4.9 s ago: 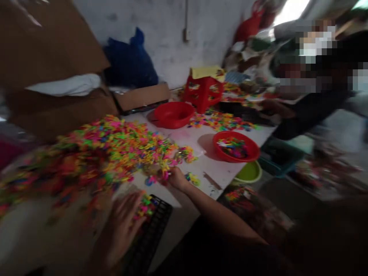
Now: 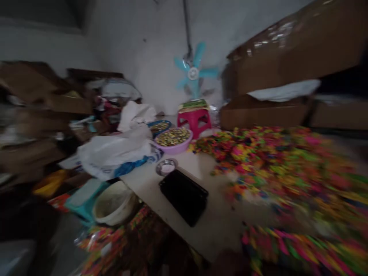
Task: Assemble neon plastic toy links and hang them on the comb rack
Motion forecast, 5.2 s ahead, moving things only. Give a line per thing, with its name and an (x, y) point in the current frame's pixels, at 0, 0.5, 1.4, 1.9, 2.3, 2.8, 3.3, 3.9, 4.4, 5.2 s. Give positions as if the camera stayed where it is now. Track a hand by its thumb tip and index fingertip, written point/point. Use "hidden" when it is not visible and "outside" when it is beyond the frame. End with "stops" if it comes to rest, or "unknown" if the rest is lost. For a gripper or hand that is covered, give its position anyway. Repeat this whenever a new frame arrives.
black comb rack with neon links: (299, 253) (291, 259) (294, 264) (293, 256) (288, 251) (284, 246) (285, 247) (286, 248) (286, 248) hidden
orange and green toy links: hidden hidden outside outside (270, 275) (270, 275) hidden hidden hidden hidden
orange and yellow toy links: hidden hidden hidden hidden hidden hidden outside (266, 271) (261, 265) (264, 267)
left hand: outside (247, 267)/(249, 273) outside/(260, 274) (252, 272)/(258, 275) (251, 270)/(255, 269) (251, 271)/outside unknown
right hand: (238, 254)/(234, 249) outside outside outside/(258, 264) (259, 275)/(255, 261) outside/(257, 268) outside outside (269, 274)/outside outside

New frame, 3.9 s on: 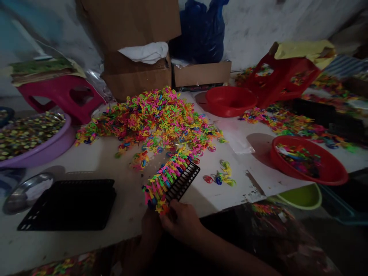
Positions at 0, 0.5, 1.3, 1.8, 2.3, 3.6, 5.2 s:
pink and orange toy links: hidden hidden hidden (215, 139) (199, 181) (167, 201) hidden
right hand: (163, 214)/(168, 213) (164, 210)/(167, 212) (208, 156)/(206, 157) (213, 143)/(213, 141) (209, 186)/(208, 175) (165, 205)/(165, 205) (222, 160)/(220, 162)

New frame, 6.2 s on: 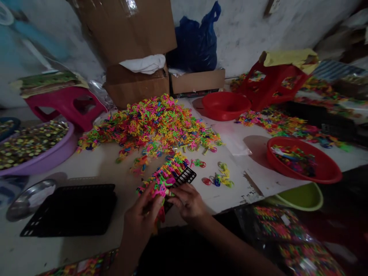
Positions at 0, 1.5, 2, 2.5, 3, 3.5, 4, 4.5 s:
green and yellow toy links: hidden hidden hidden hidden (199, 151) (190, 158) (184, 189) (176, 193)
left hand: (160, 198)/(157, 185) (163, 211)/(169, 198) (164, 206)/(167, 198) (163, 204)/(166, 190) (169, 203)/(171, 189) (169, 204)/(170, 189) (168, 204)/(169, 189) (166, 203)/(168, 186)
right hand: (169, 199)/(167, 193) (204, 151)/(206, 156) (201, 165)/(200, 166) (166, 198)/(164, 198) (203, 153)/(201, 153) (189, 171)/(192, 173) (175, 194)/(176, 194) (176, 197)/(170, 192)

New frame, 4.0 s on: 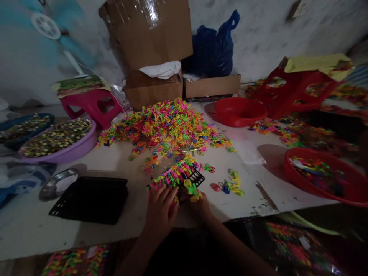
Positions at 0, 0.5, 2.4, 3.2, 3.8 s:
black comb rack with neon links: (177, 179) (177, 179) (175, 184) (175, 178) (185, 182)
green and yellow toy links: (193, 191) (184, 195) hidden hidden hidden
left hand: (176, 203)/(178, 189) (174, 202)/(177, 186) (176, 201)/(180, 185) (178, 204)/(184, 191) (180, 208)/(189, 198)
right hand: (183, 195)/(184, 195) (183, 198)/(178, 193) (198, 186)/(194, 188) (178, 192)/(179, 192) (196, 149)/(198, 153)

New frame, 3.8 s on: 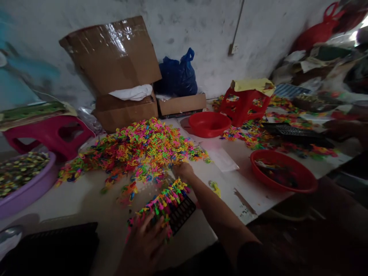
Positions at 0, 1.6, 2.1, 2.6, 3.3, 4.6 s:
yellow and magenta toy links: hidden hidden (183, 208) (212, 209) (175, 223) hidden

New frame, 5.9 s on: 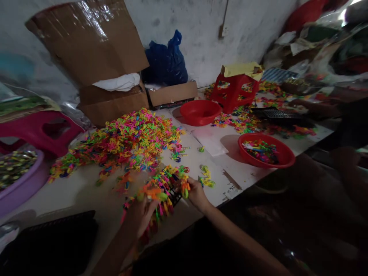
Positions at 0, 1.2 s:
orange and lime toy link cluster: (152, 194) (153, 202)
orange, yellow and green toy links: (183, 182) (175, 199)
left hand: (159, 197)/(160, 196) (150, 215)/(158, 207)
right hand: (175, 191)/(176, 191) (173, 200)/(175, 200)

